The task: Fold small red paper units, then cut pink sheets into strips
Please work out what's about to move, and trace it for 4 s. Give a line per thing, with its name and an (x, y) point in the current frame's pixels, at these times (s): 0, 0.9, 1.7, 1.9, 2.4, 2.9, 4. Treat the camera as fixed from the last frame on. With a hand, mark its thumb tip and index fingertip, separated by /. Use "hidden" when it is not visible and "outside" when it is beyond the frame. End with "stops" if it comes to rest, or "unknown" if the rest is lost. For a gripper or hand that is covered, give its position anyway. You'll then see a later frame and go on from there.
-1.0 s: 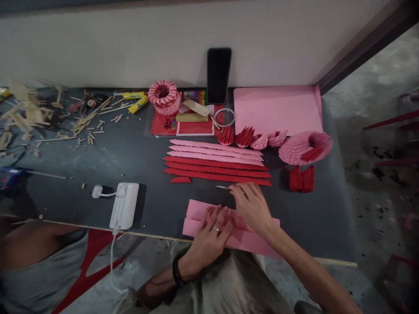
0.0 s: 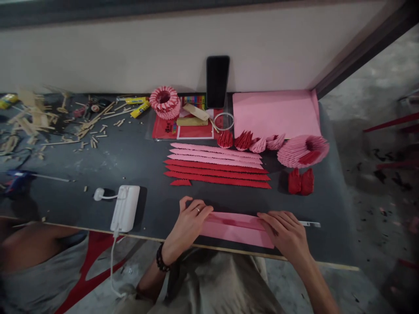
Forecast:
silver craft knife: (303, 223) (303, 223) (284, 221) (286, 219) (284, 218) (251, 237) (263, 221)
folded pink paper: (234, 235) (234, 235) (178, 200) (193, 228) (218, 233) (195, 223) (198, 225)
pink paper strip: (232, 219) (222, 177) stops
right hand: (262, 220)/(256, 216) (255, 190)/(250, 180) (294, 223)/(291, 210) (293, 222)/(289, 214) (293, 224)/(285, 216) (264, 236)/(254, 233) (270, 222)/(259, 217)

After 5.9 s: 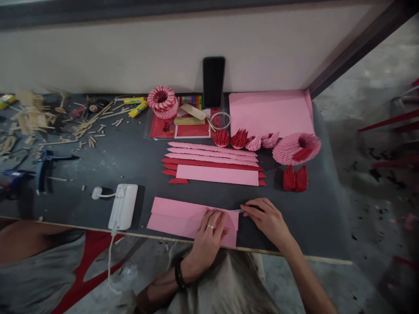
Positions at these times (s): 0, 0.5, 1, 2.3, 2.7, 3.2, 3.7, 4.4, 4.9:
silver craft knife: (242, 210) (254, 216) (249, 210) (241, 204) (218, 198) (196, 194) (260, 190) (283, 210) (283, 210)
folded pink paper: (193, 222) (207, 225) (208, 225) (224, 232) (225, 231) (225, 230) (223, 223) (223, 222) (222, 228)
left hand: (222, 227)/(226, 214) (230, 243)/(230, 222) (230, 242)/(231, 222) (229, 241)/(228, 221) (227, 241)/(228, 221) (227, 241)/(226, 227) (206, 222)/(210, 204) (198, 206)/(209, 199) (197, 200)/(206, 201)
right hand: (249, 211)/(241, 208) (265, 219)/(256, 217) (260, 213)/(255, 213) (252, 210)/(248, 210) (230, 200)/(224, 202) (207, 196)/(203, 199) (273, 207)/(271, 200) (252, 214)/(247, 200) (251, 207)/(246, 205)

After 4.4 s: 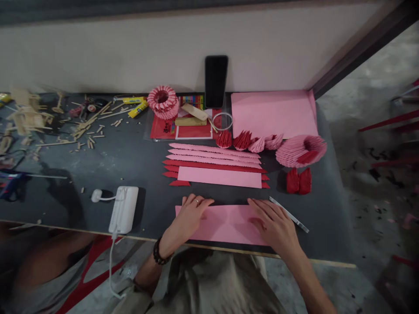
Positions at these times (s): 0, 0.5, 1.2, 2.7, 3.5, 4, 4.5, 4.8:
silver craft knife: (289, 215) (289, 215) (289, 215) (289, 215) (296, 230) (275, 228) (275, 220) (274, 218)
folded pink paper: (226, 225) (226, 231) (224, 227) (202, 210) (200, 215) stops
pink paper strip: hidden (226, 210) (222, 172) stops
left hand: (200, 208)/(212, 201) (199, 203)/(209, 204) (208, 216)/(214, 197) (232, 230)/(236, 212) (239, 228)/(239, 217) (238, 230)/(240, 215) (246, 243)/(244, 221) (245, 242)/(245, 221)
right hand: (255, 217)/(251, 202) (255, 210)/(249, 208) (256, 206)/(251, 193) (292, 222)/(297, 208) (292, 231)/(287, 225) (279, 227)/(269, 221) (281, 222)/(272, 216) (281, 218)/(273, 214)

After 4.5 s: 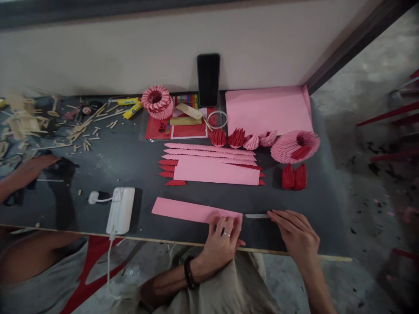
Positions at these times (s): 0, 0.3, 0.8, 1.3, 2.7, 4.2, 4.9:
silver craft knife: (264, 216) (264, 214) (251, 207) (238, 207) (241, 209) (194, 203) (269, 210)
folded pink paper: (197, 213) (198, 213) (198, 213) (201, 217) (227, 223) stops
left hand: (243, 241)/(241, 219) (242, 240)/(241, 219) (241, 239)/(241, 219) (232, 242)/(230, 222) (229, 241)/(225, 220) (225, 242)/(227, 229) (210, 222)/(218, 208)
right hand: (277, 219)/(269, 214) (277, 215)/(270, 212) (266, 207)/(255, 205) (257, 204)/(247, 203) (260, 206)/(251, 205) (213, 201)/(204, 197) (288, 218)/(280, 207)

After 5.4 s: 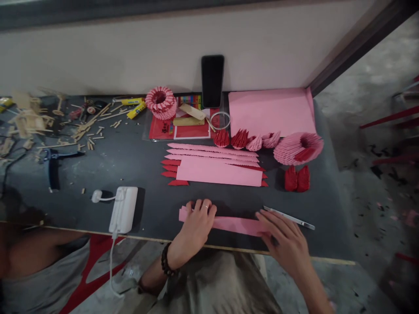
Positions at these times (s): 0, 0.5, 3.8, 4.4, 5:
folded pink paper: (228, 224) (225, 193) (219, 174) stops
large pink paper sheet: (271, 113) (271, 113) (224, 238) (222, 216) (221, 215)
left hand: (203, 223)/(213, 212) (201, 196)/(212, 192) unknown
right hand: (264, 229)/(257, 214) (257, 200)/(251, 199) (287, 261)/(267, 239) (266, 232)/(268, 243) (261, 217)/(267, 216)

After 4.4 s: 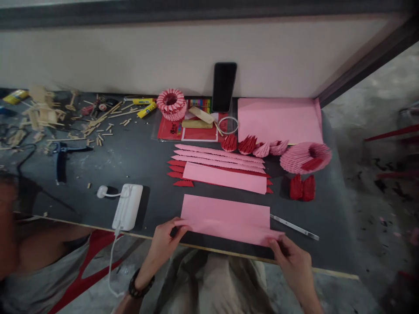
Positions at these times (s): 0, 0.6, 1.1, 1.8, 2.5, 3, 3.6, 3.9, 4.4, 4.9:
left hand: (186, 224)/(188, 227) (186, 214)/(180, 202) (186, 215)/(184, 200) (187, 219)/(201, 203) (202, 226)/(217, 211) (212, 223)/(216, 204) (210, 222)/(216, 204) (209, 222)/(216, 204) (172, 223)/(187, 206) (171, 226)/(193, 208)
right hand: (269, 239)/(271, 250) (264, 223)/(270, 223) (263, 222)/(269, 221) (265, 228)/(265, 212) (266, 227)/(265, 211) (267, 228)/(274, 209) (251, 251)/(237, 238) (272, 253)/(262, 240) (248, 241)/(246, 237) (232, 248)/(224, 233)

